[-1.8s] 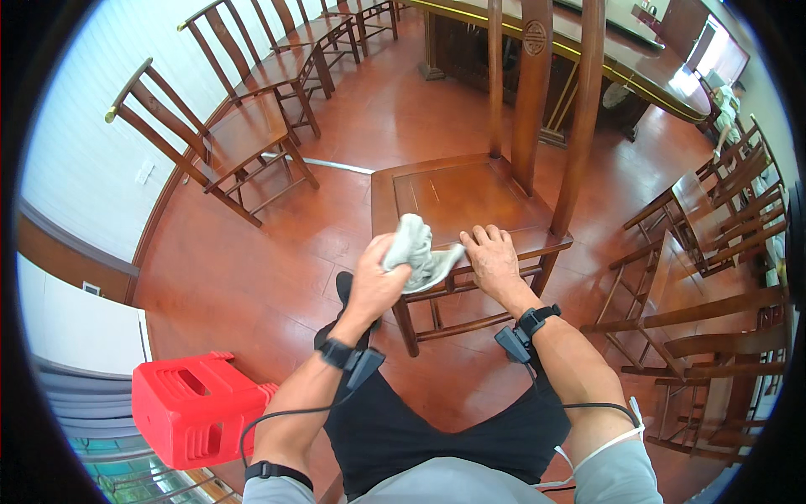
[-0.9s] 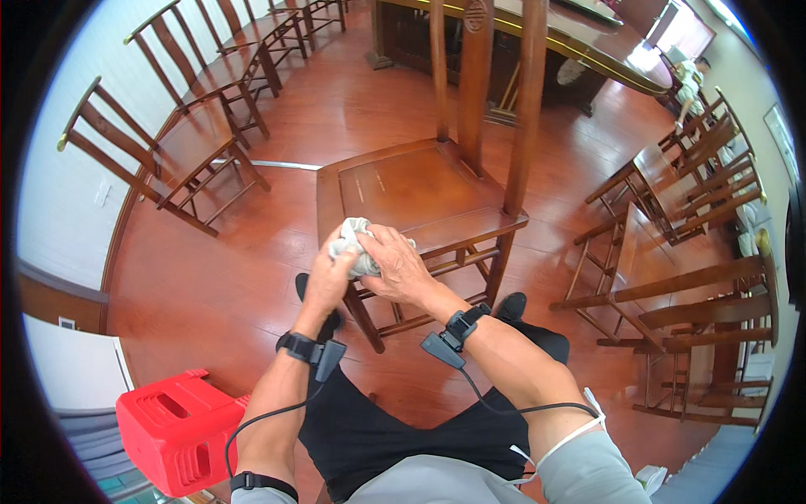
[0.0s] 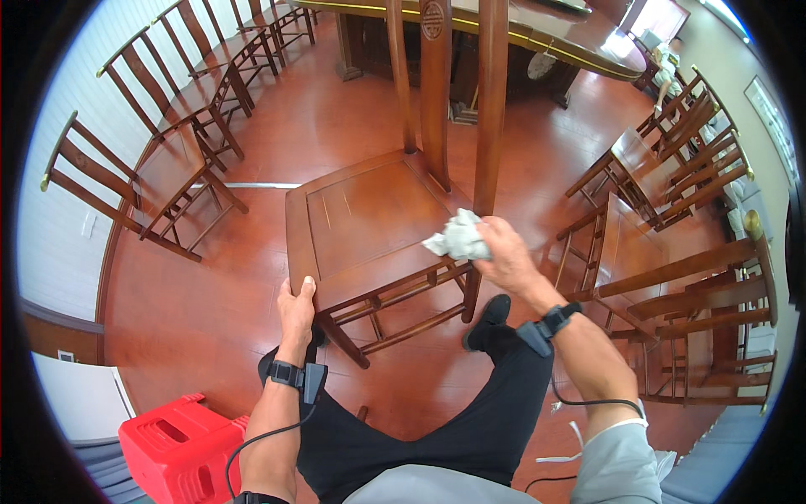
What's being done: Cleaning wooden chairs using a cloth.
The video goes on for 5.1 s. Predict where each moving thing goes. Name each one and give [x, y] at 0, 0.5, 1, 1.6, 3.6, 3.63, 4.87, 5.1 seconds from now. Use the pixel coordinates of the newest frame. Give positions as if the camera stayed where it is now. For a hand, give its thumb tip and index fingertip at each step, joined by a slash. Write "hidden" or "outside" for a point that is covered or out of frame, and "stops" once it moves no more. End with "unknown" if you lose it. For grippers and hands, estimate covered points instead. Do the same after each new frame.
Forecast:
light grey cloth: [460, 238] [525, 107] [541, 133] [553, 185] [457, 86] [438, 86] [434, 254] [477, 222]
wooden high-backed chair: [384, 217] [394, 213] [392, 220] [392, 237] [461, 220] [457, 211] [393, 230] [395, 218]
left hand: [308, 279]/[305, 274] [312, 280]/[307, 272] [318, 294]/[308, 283] [314, 298]/[307, 287] [442, 212]/[420, 193] [430, 208]/[408, 192] [329, 214]/[319, 219] [332, 208]/[320, 212]
right hand: [478, 254]/[472, 226] [546, 99]/[532, 88] [548, 137]/[508, 110] [557, 179]/[526, 145] [413, 95]/[416, 88] [397, 96]/[401, 90] [442, 268]/[432, 251] [478, 239]/[474, 218]

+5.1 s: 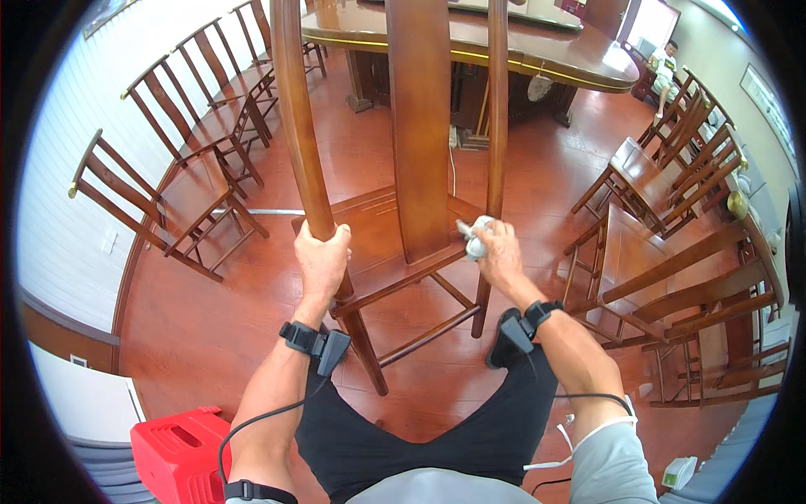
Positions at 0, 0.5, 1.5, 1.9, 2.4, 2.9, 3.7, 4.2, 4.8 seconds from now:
light grey cloth: [476, 237] [443, 114] [460, 250] [382, 303] [378, 315] [371, 333] [375, 396] [395, 338] [488, 278]
wooden high-backed chair: [401, 236] [401, 241] [416, 227] [422, 235] [449, 241] [452, 241] [438, 212] [424, 225] [401, 222]
left hand: [344, 224]/[334, 228] [346, 232]/[338, 237] [356, 195]/[346, 194] [370, 195]/[359, 196] [409, 187]/[392, 188] [420, 175]/[398, 177] [405, 152]/[382, 149] [367, 173]/[352, 172] [325, 189]/[314, 188]
right hand: [478, 252]/[473, 233] [442, 137]/[451, 106] [457, 238]/[468, 228] [375, 317]/[392, 292] [364, 327]/[388, 294] [376, 348]/[377, 324] [386, 396]/[382, 389] [404, 355]/[394, 341] [494, 278]/[494, 267]

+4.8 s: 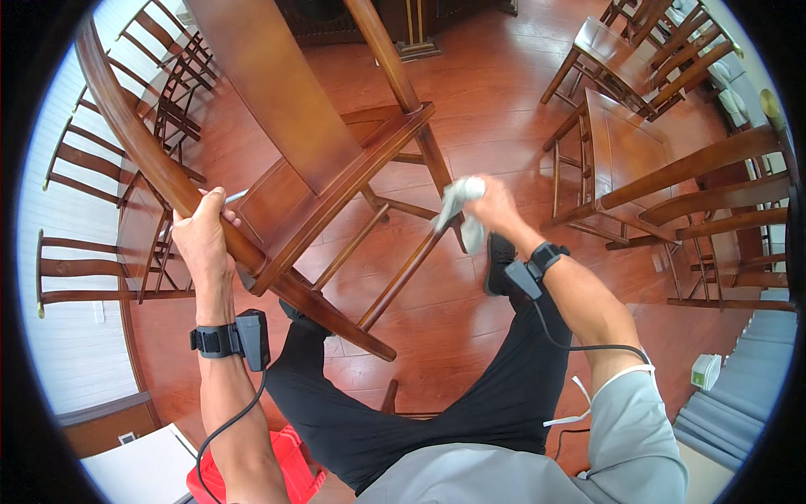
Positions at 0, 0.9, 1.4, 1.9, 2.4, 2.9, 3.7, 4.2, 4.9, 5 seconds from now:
light grey cloth: [461, 205] [458, 201] [469, 98] [493, 107] [510, 120] [557, 149] [549, 122] [250, 123] [359, 249] [370, 245]
wooden high-backed chair: [321, 183] [319, 183] [323, 188] [341, 188] [342, 196] [365, 201] [399, 185] [275, 230] [274, 211] [272, 196]
left hand: [217, 187]/[207, 192] [213, 199]/[204, 201] [221, 213]/[212, 212] [225, 206]/[219, 204] [226, 178]/[217, 187] [255, 173]/[245, 184] [352, 210]/[332, 178] [351, 183]/[338, 181] [247, 196]/[242, 207] [259, 188]/[251, 197]
right hand: [468, 204]/[465, 190] [449, 208]/[458, 190] [466, 85]/[462, 75] [499, 78]/[487, 76] [508, 97]/[494, 72] [554, 132]/[543, 97] [532, 97]/[538, 82] [212, 121]/[221, 78] [340, 249]/[345, 230] [346, 243]/[361, 217]

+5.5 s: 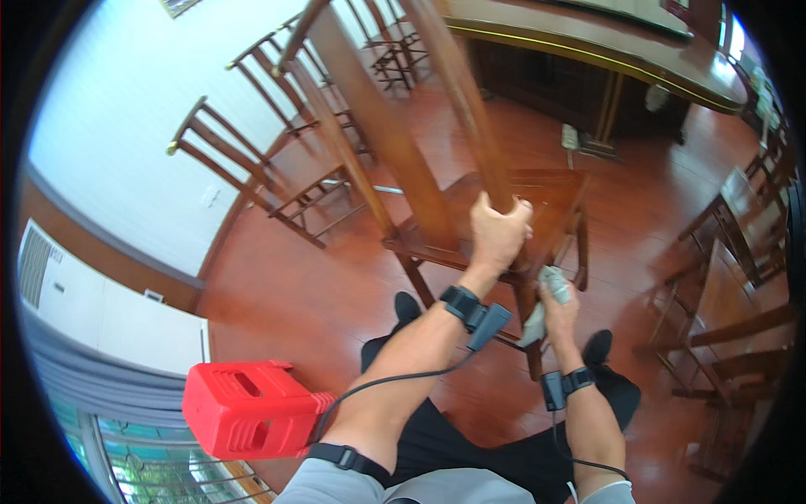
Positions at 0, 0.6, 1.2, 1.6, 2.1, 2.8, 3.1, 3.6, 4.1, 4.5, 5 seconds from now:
light grey cloth: [547, 296] [524, 290] [550, 334] [528, 324] [567, 322] [555, 287] [571, 259] [561, 201] [572, 267] [566, 234] [503, 322]
wooden high-backed chair: [491, 214] [518, 212] [513, 207] [508, 209] [519, 210] [514, 214] [510, 210] [512, 211] [520, 207] [516, 213] [500, 218]
left hand: [524, 200]/[515, 201] [516, 186]/[510, 189] [496, 174]/[489, 176] [490, 170]/[484, 174] [485, 176]/[476, 179] [452, 213]/[443, 209] [443, 202]/[433, 199] [442, 206]/[430, 203] [456, 206]/[443, 200] [455, 208]/[445, 206] [450, 224]/[441, 222]
right hand: [541, 283]/[548, 275] [505, 300]/[537, 270] [543, 340]/[554, 324] [513, 341]/[543, 307] [556, 323]/[574, 312] [551, 277]/[562, 282] [566, 250]/[574, 254] [554, 198]/[564, 189] [571, 264]/[580, 267] [568, 221]/[561, 221] [498, 329]/[502, 305]

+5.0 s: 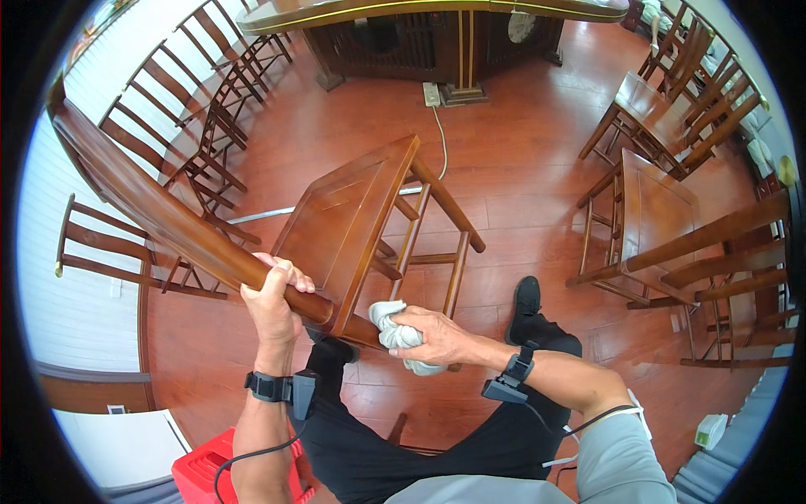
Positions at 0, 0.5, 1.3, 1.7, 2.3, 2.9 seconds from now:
light grey cloth: [398, 331] [425, 188] [463, 239] [443, 271] [454, 181] [490, 252]
wooden high-backed chair: [340, 233] [351, 235] [327, 266] [335, 280] [351, 274] [352, 260]
left hand: [285, 263]/[276, 265] [305, 267]/[294, 269] [393, 251]/[380, 256] [398, 287]/[389, 295] [408, 324]/[399, 329] [461, 252]/[439, 241]
right hand: [396, 341]/[391, 314] [415, 201]/[423, 185] [467, 250]/[456, 224] [434, 288]/[449, 257] [448, 172]/[456, 158] [483, 234]/[475, 202]

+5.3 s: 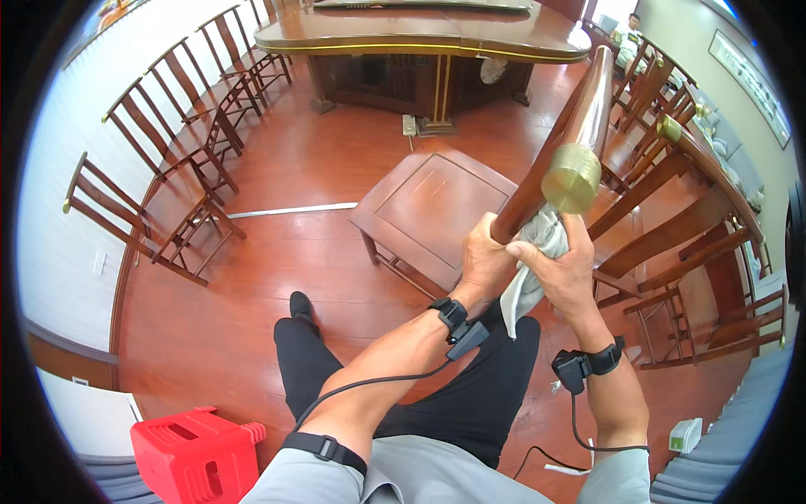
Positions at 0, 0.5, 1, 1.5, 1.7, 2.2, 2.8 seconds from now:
light grey cloth: [534, 258] [513, 221] [548, 192] [597, 223] [601, 218] [495, 310] [347, 228]
wooden high-backed chair: [453, 217] [453, 210] [459, 212] [484, 208] [489, 202] stops
left hand: [523, 228]/[505, 226] [424, 274]/[410, 269] [421, 244]/[421, 253] [467, 252]/[466, 269] [445, 247]/[445, 265] [257, 325]/[262, 331] [343, 452]/[350, 450]
right hand: [514, 244]/[544, 200] [503, 201]/[537, 184] [548, 194]/[565, 169] [605, 212]/[620, 199] [609, 200]/[620, 188] [497, 291]/[497, 282] [342, 218]/[346, 211]

